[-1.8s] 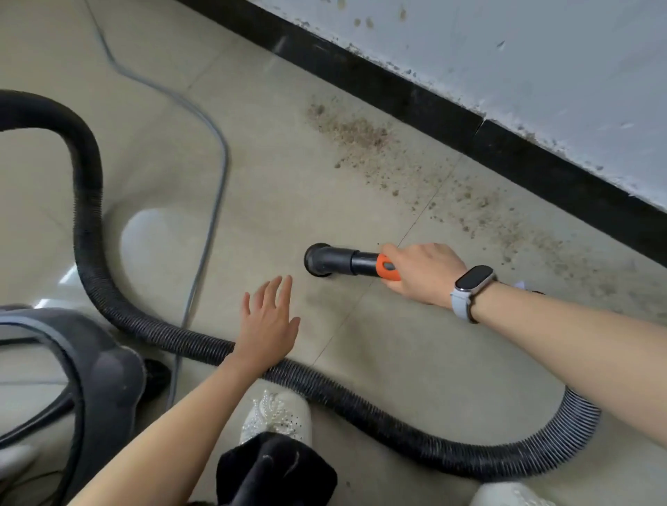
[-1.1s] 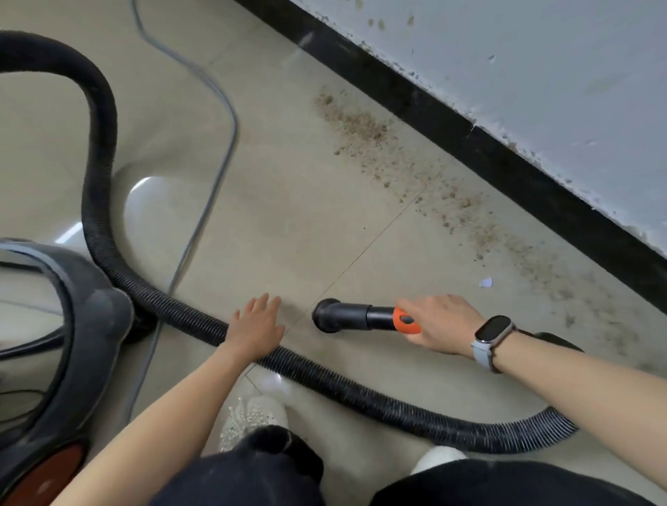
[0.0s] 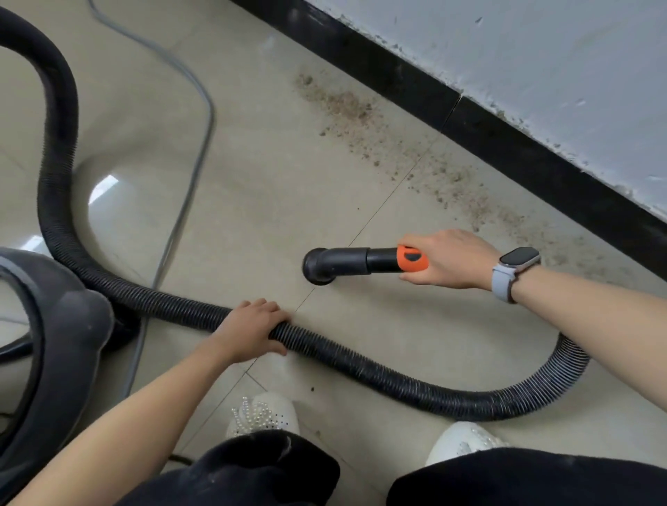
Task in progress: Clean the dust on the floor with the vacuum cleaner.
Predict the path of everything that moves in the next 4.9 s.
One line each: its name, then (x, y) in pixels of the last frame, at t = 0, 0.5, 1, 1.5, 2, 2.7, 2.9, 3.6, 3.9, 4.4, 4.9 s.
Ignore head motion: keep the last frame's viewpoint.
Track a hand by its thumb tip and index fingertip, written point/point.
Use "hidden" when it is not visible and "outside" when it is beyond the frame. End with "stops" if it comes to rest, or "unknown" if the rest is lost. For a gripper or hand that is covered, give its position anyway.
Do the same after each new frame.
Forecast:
black vacuum hose with orange-collared handle and brush nozzle: (411, 259) (374, 343) (318, 316) (287, 338) (330, 286) (274, 290) (295, 264) (311, 157) (345, 97) (357, 71) (299, 80)
left hand: (291, 350)/(293, 318) (281, 282)/(277, 252) (259, 291)/(249, 265) (247, 295)/(244, 269) (234, 267)/(228, 252) (194, 270)/(190, 262) (202, 287)/(200, 274) (281, 132)/(284, 136) (332, 59)/(321, 66) (346, 40)/(314, 39) (304, 57)/(294, 66)
right hand: (396, 268)/(403, 252) (376, 334)/(364, 324) (315, 315)/(303, 298) (283, 340)/(278, 318) (320, 298)/(316, 277) (273, 288)/(271, 270) (292, 264)/(292, 245) (347, 206)/(362, 188) (381, 162)/(399, 163) (393, 149)/(406, 126) (319, 130)/(335, 120)

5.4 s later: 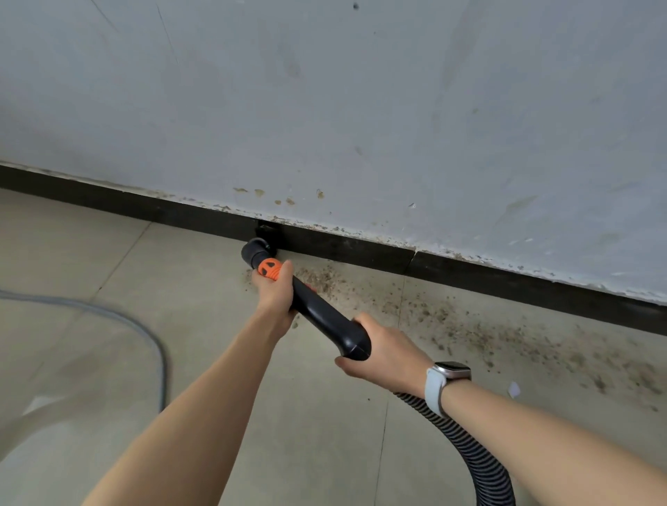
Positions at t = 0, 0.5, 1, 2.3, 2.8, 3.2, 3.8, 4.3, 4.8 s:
black vacuum hose with orange-collared handle and brush nozzle: (298, 293) (367, 311) (394, 306) (348, 316) (269, 308) (267, 303) (315, 348) (332, 349) (303, 345)
left hand: (292, 264)/(271, 268) (359, 282)/(323, 279) (408, 302)/(377, 299) (337, 299)/(325, 306) (263, 295)/(260, 299) (269, 289)/(262, 293) (304, 325)/(292, 339) (325, 328)/(325, 339) (297, 327)/(299, 339)
right hand: (334, 357)/(346, 329) (412, 384)/(424, 362) (432, 354)/(437, 339) (364, 349)/(380, 341) (272, 345)/(297, 342) (265, 334)/(286, 343) (329, 385)/(349, 382) (343, 384)/(367, 385) (315, 376)/(338, 376)

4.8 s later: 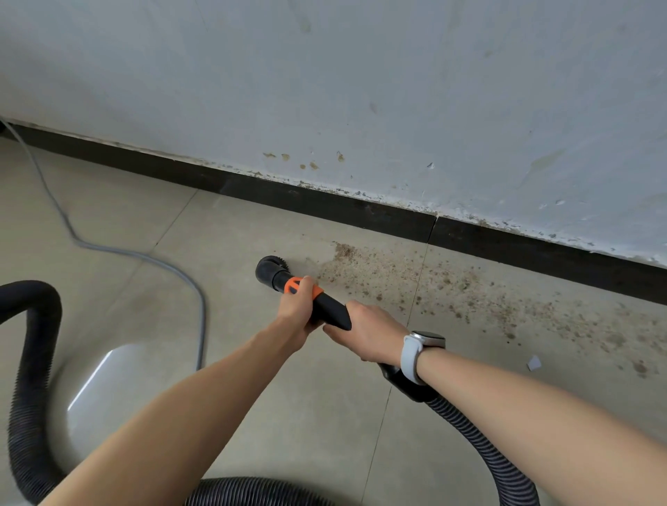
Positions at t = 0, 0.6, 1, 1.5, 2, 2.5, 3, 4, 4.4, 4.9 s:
black vacuum hose with orange-collared handle and brush nozzle: (316, 296) (323, 261) (350, 261) (256, 180) (340, 266) (394, 282) (395, 272) (347, 247) (431, 277) (322, 289)
left hand: (313, 281)/(314, 292) (337, 252)/(335, 265) (361, 249)/(354, 267) (268, 178)/(267, 182) (353, 259)/(354, 266) (403, 272)/(405, 283) (394, 262)/(389, 273) (346, 243)/(345, 246) (428, 272)/(410, 266) (323, 281)/(318, 279)
right hand: (324, 323)/(346, 326) (340, 296)/(359, 296) (364, 296)/(383, 302) (264, 226)/(286, 235) (357, 303)/(378, 311) (408, 323)/(430, 333) (407, 304)/(429, 311) (373, 277)/(384, 271) (443, 318)/(465, 323) (335, 320)/(352, 318)

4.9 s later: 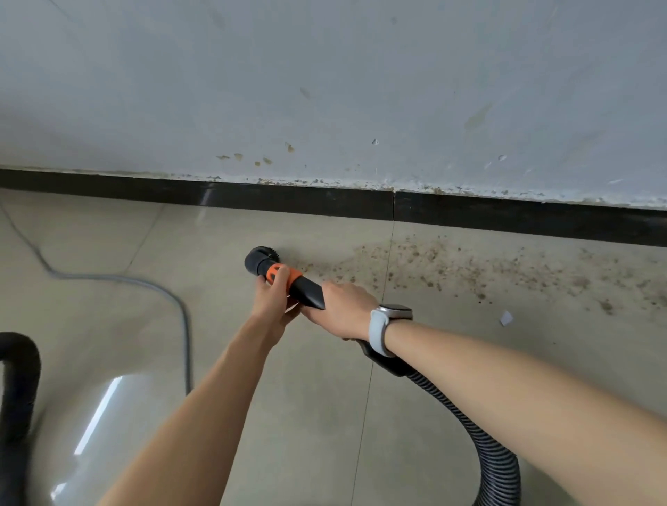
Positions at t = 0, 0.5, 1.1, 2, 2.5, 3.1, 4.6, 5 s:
black vacuum hose with orange-collared handle and brush nozzle: (290, 279) (336, 306) (336, 324) (420, 374) (420, 358) (434, 351) (390, 267) (361, 260)
left hand: (290, 270)/(287, 270) (331, 296)/(321, 294) (327, 317)/(316, 315) (405, 359)/(386, 343) (411, 350)/(374, 332) (367, 402)/(325, 356) (366, 405)/(325, 342) (366, 404)/(325, 342)
right hand: (303, 305)/(322, 302) (349, 342)/(373, 344) (349, 363)/(376, 362) (440, 433)/(471, 439) (428, 384)/(426, 335) (443, 370)/(439, 324) (393, 282)/(393, 252) (365, 273)/(365, 243)

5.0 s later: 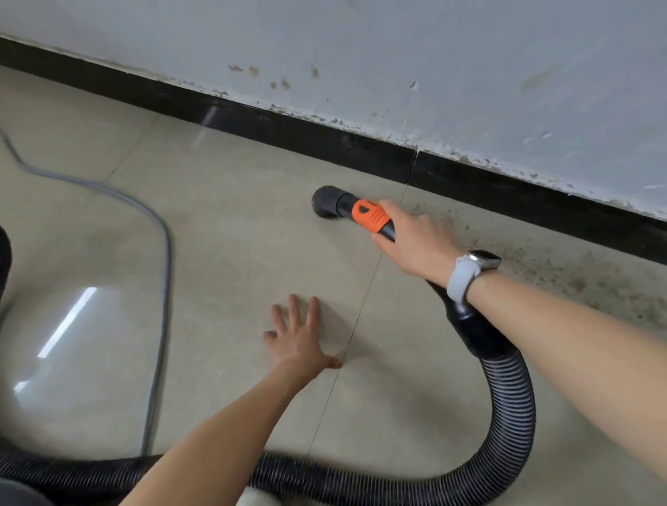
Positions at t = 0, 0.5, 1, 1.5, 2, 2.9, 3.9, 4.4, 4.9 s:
black vacuum hose with orange-collared handle and brush nozzle: (370, 216) (416, 238) (451, 318) (493, 326) (609, 351) (519, 266) (521, 258) (489, 242) (460, 295)
left hand: (341, 360)/(312, 295) (336, 353)/(314, 296) (332, 308)/(321, 278) (417, 330)/(408, 323) (551, 352)/(518, 321) (407, 402)/(376, 324) stops
right hand: (371, 231)/(377, 199) (417, 253)/(424, 219) (457, 336)/(460, 290) (504, 348)/(502, 305) (617, 375)/(615, 332) (524, 286)/(532, 251) (520, 278)/(519, 250) (491, 263)/(492, 238) (471, 313)/(469, 268)

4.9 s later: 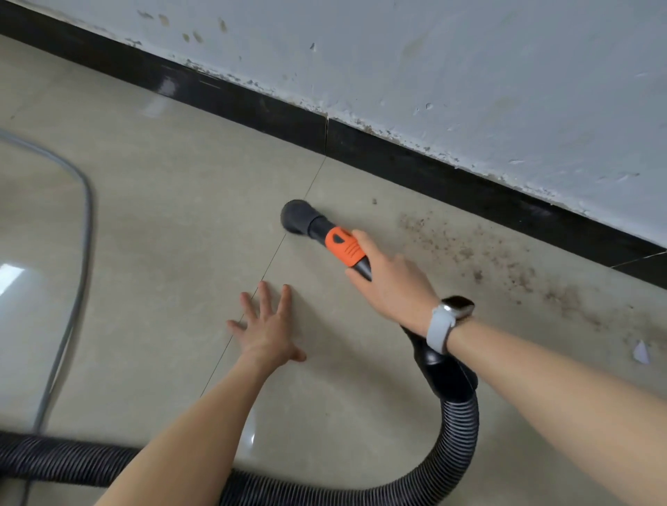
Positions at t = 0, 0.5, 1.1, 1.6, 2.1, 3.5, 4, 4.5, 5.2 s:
black vacuum hose with orange-collared handle and brush nozzle: (345, 246) (416, 238) (434, 294) (522, 351) (479, 354) (409, 447) (477, 443) (458, 352) (457, 234)
left hand: (305, 355)/(284, 283) (304, 352)/(277, 290) (262, 324)/(261, 333) (341, 367)/(327, 298) (362, 359)/(351, 283) (272, 380)/(268, 337) (280, 377)/(271, 335) (323, 372)/(310, 319) (343, 369)/(337, 290)
right hand: (351, 263)/(356, 223) (414, 257)/(419, 229) (431, 313)/(437, 273) (520, 372)/(539, 331) (477, 375)/(497, 323) (419, 466)/(408, 401) (480, 466)/(475, 402) (462, 372)/(466, 324) (454, 250)/(473, 225)

